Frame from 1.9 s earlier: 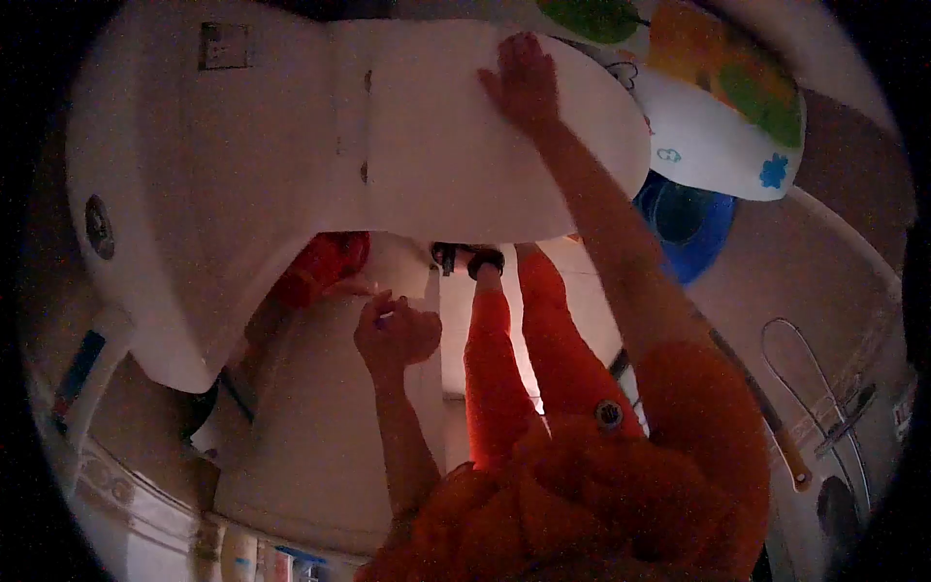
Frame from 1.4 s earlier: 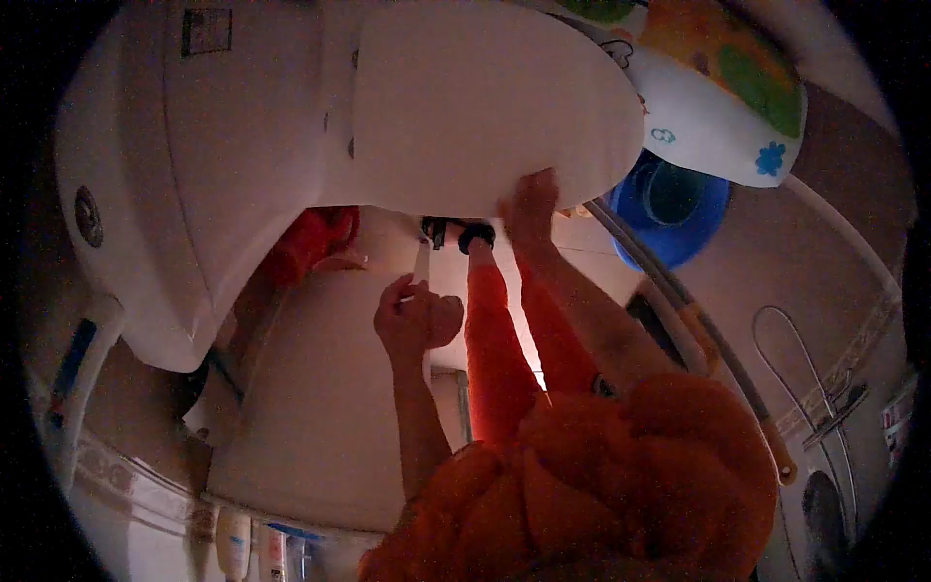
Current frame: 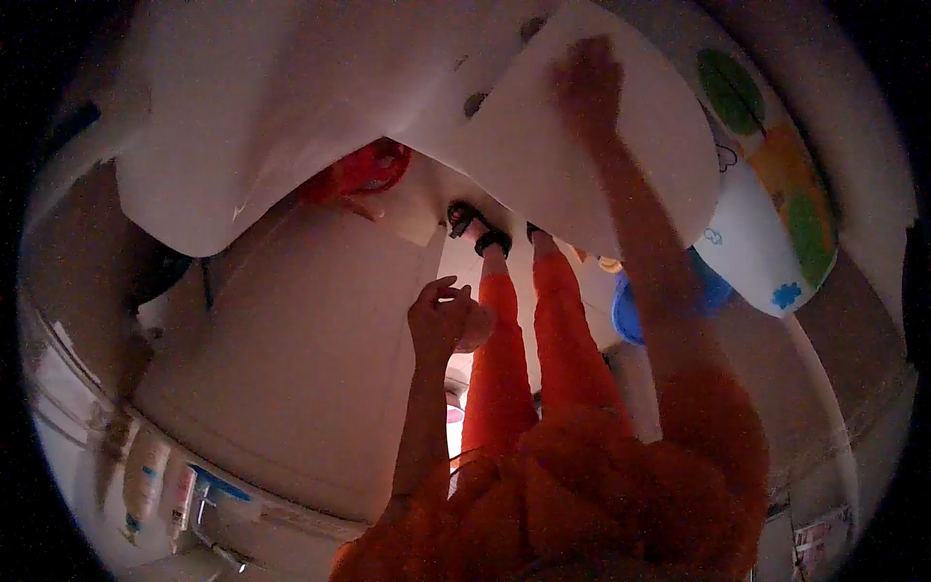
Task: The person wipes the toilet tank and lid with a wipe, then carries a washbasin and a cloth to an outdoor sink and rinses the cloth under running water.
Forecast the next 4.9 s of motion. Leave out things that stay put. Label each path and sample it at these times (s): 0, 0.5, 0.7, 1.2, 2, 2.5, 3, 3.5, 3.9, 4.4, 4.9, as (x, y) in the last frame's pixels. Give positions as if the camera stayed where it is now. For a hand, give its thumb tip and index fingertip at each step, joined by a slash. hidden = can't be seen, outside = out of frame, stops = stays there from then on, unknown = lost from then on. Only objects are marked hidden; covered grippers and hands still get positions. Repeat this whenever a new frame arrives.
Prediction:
white wipe: hidden hidden (601, 20) (584, 6) outside outside (641, 8) (562, 63) (482, 133) (498, 157) (387, 358)
pink cloth: (474, 324) (472, 327) (481, 295) (503, 251) (500, 248) (514, 232) (508, 273) (539, 343) (537, 352) (501, 402) (492, 423)
left hand: (466, 292)/(453, 281) (463, 291)/(450, 277) (467, 260)/(465, 247) (511, 226)/(505, 223) (497, 221)/(481, 205) (515, 201)/(503, 191) (506, 246)/(491, 230) (526, 328)/(517, 313) (544, 335)/(540, 331) (507, 395)/(496, 386) (491, 405)/(485, 398)
right hand: (545, 72)/(579, 46) (581, 177)/(577, 159) (599, 28)/(597, 19) (520, 5)/outside (572, 2)/outside outside (641, 10)/(640, 9) (431, 153)/(432, 142) (497, 151)/(481, 140) (509, 174)/(503, 166) (398, 371)/(386, 357)

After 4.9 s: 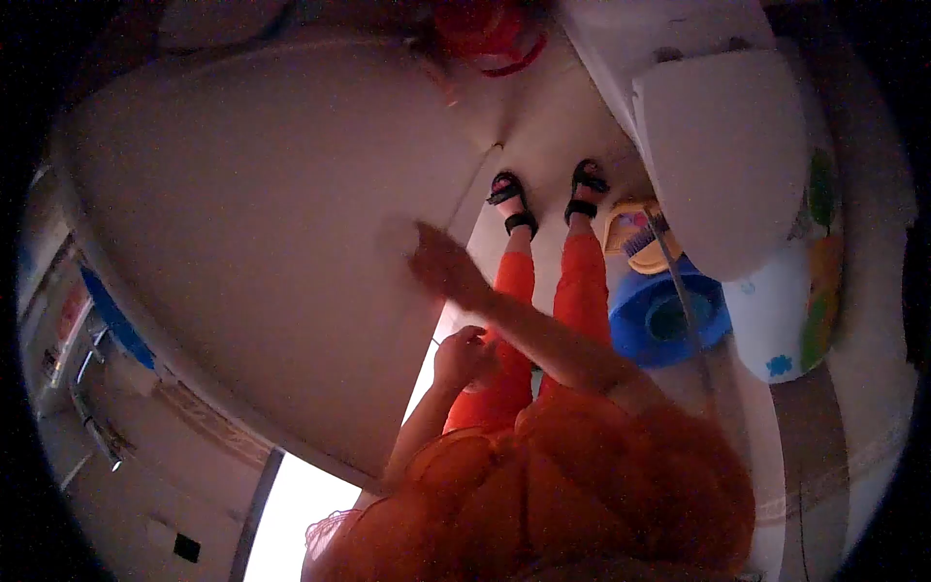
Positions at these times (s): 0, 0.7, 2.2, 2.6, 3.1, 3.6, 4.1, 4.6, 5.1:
white wipe: (407, 239) (633, 97) (732, 242) (716, 199) (687, 138) hidden hidden hidden hidden
pink cloth: (480, 365) (493, 350) (511, 378) (516, 367) (515, 380) (511, 391) (507, 389) (495, 377) (524, 409)
left hand: (489, 343)/(480, 335) (500, 339)/(491, 323) (520, 357)/(515, 348) (523, 345)/(516, 331) (519, 361)/(508, 343) (519, 369)/(513, 350) (515, 357)/(511, 348) (502, 359)/(497, 347) (542, 379)/(533, 365)
right hand: (414, 258)/(406, 237) (642, 118)/(639, 103) (739, 238)/(740, 235) (730, 148)/(744, 134) (694, 144)/(704, 130) (728, 150)/(741, 146) (744, 216)/(763, 218) (718, 75)/(735, 75) (673, 233)/(692, 235)

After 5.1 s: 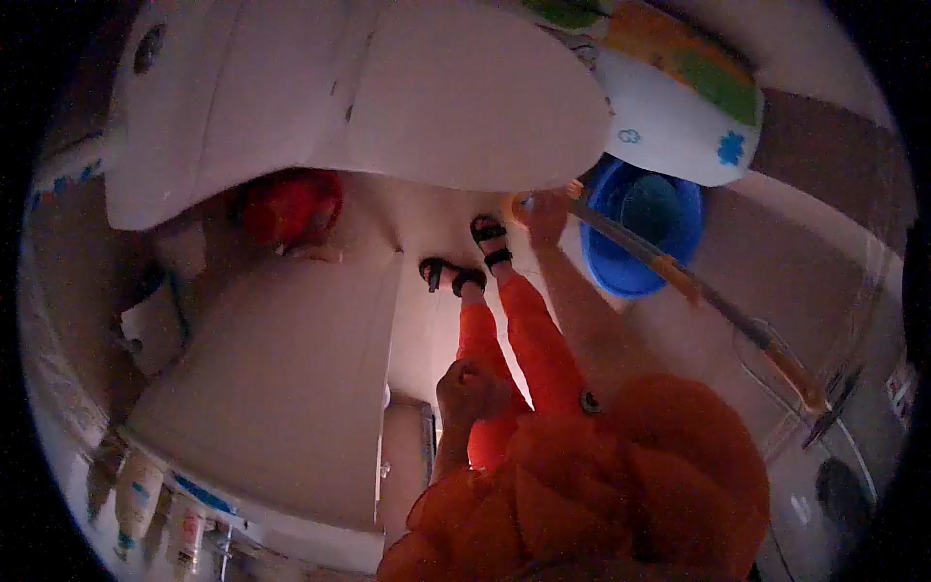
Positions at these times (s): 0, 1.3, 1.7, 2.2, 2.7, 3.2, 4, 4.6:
white wipe: hidden (696, 437) (661, 427) (679, 293) (720, 196) hidden hidden hidden
pink cloth: (492, 396) (671, 475) (648, 449) (595, 400) (691, 294) (682, 272) (784, 144) (792, 205)
rolled colorful play mat: (676, 90) (676, 90) (676, 90) (676, 90) (676, 90) (672, 80) (736, 30) (746, 69)
left hand: (483, 368)/(477, 364) (694, 460)/(697, 441) (666, 438)/(668, 420) (611, 374)/(605, 348) (700, 283)/(694, 252) (689, 257)/(681, 240) (793, 123)/(796, 85) (814, 201)/(809, 159)
right hand: (518, 201)/(531, 188) (697, 432)/(695, 420) (670, 413)/(667, 400) (682, 294)/(676, 294) (721, 193)/(737, 187) (740, 146)/(751, 141) (848, 120)/(849, 106) (678, 274)/(675, 263)

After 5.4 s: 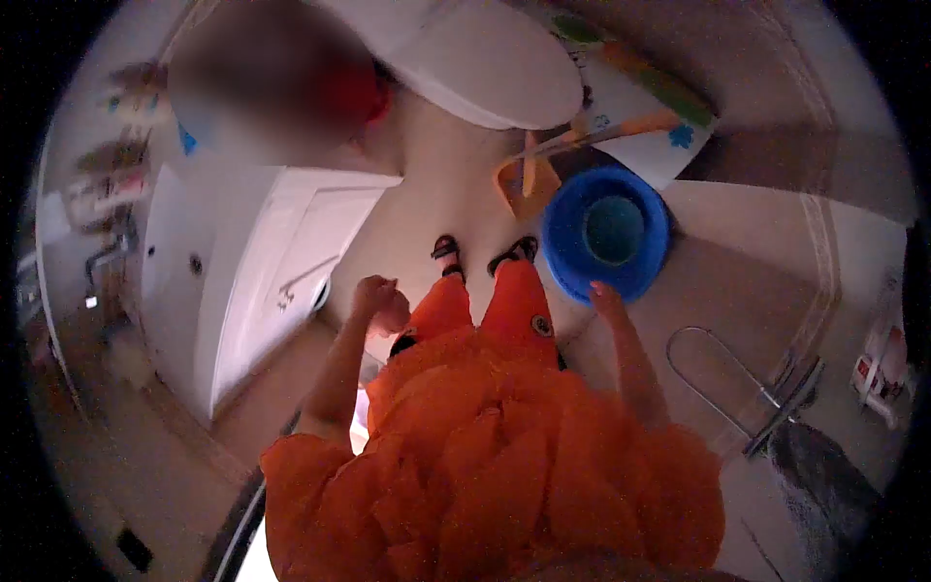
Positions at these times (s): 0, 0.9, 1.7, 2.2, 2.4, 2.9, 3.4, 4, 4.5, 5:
pink cloth: (391, 311) (515, 445) hidden hidden hidden hidden hidden hidden (195, 448) (140, 401)
lilac plastic washbasin: (398, 407) (398, 407) (398, 407) (398, 407) (388, 372) (381, 373) (330, 436) (238, 443) (170, 407) (120, 359)
left hand: (395, 288)/(390, 284) (493, 436)/(500, 434) (449, 446)/(455, 442) (432, 408)/(435, 404) (428, 383)/(430, 383) (418, 392)/(421, 391) (370, 463)/(372, 462) (269, 475)/(269, 475) (185, 437)/(185, 435) (132, 390)/(133, 389)
right hand: (587, 292)/(590, 282) (480, 331)/(472, 323) (393, 378)/(391, 371) (369, 348)/(366, 342) (370, 333)/(359, 326) (361, 340)/(358, 336) (315, 396)/(314, 390) (229, 408)/(229, 401) (163, 374)/(165, 368) (114, 325)/(115, 318)

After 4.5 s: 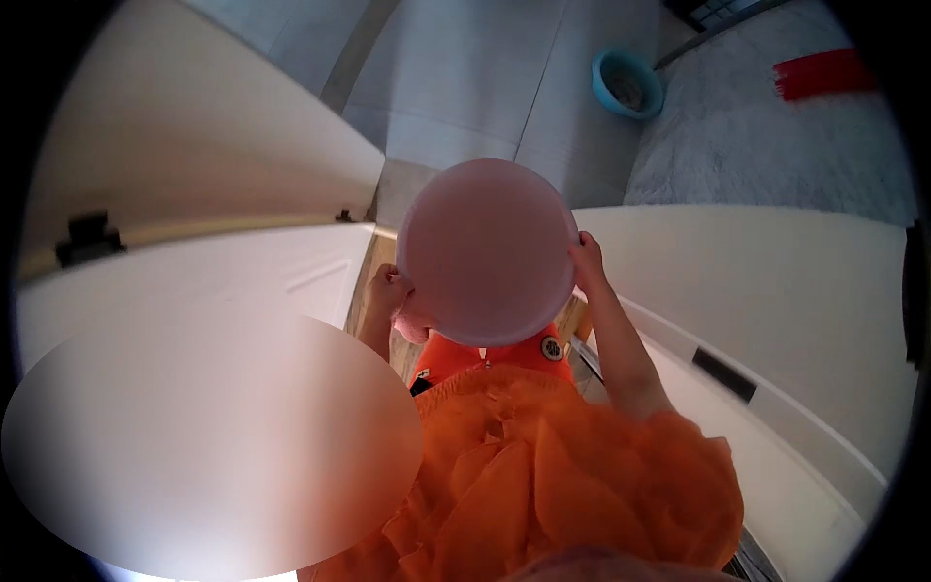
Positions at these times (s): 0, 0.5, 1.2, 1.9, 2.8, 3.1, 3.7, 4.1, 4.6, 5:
pink cloth: (413, 323) (420, 127) outside outside hidden hidden hidden hidden outside hidden
lilac plastic washbasin: (489, 252) (503, 67) outside outside outside outside hidden hidden outside outside
left hand: (408, 282)/(403, 276) (419, 89)/(415, 90) outside unknown
right hand: (568, 243)/(567, 236) (583, 78)/(584, 77) outside outside unknown

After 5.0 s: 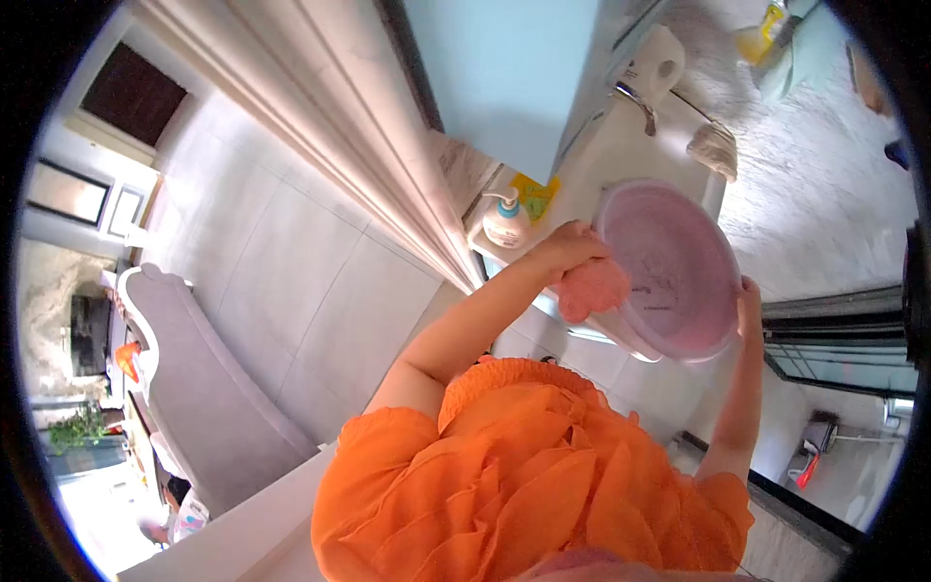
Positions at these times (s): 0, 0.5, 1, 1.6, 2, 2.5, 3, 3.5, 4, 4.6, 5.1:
pink cloth: (591, 290) (593, 307) (596, 302) (601, 291) (596, 283) (580, 282) (575, 286) (624, 285) (647, 233) stops
lilac plastic washbasin: (666, 271) (682, 290) (693, 281) (721, 206) (705, 206) (658, 205) (631, 217) stops
left hand: (606, 251)/(602, 244) (611, 270)/(611, 274) (608, 265)/(615, 274) (608, 251)/(622, 261) (593, 244)/(613, 250) (564, 239)/(587, 251) (564, 250)/(584, 258) (630, 257)/(626, 246) (617, 148)/(605, 127) (624, 114)/(611, 94) (626, 153)/(621, 155)
right hand: (733, 279)/(730, 278) (753, 284)/(750, 288) (766, 249)/(764, 251) (750, 137)/(752, 123) (738, 154)/(741, 133) (720, 237)/(723, 231) (688, 257)/(691, 251) (643, 292)/(644, 275) (674, 258)/(686, 243) (643, 292)/(652, 276) (647, 289)/(654, 275)

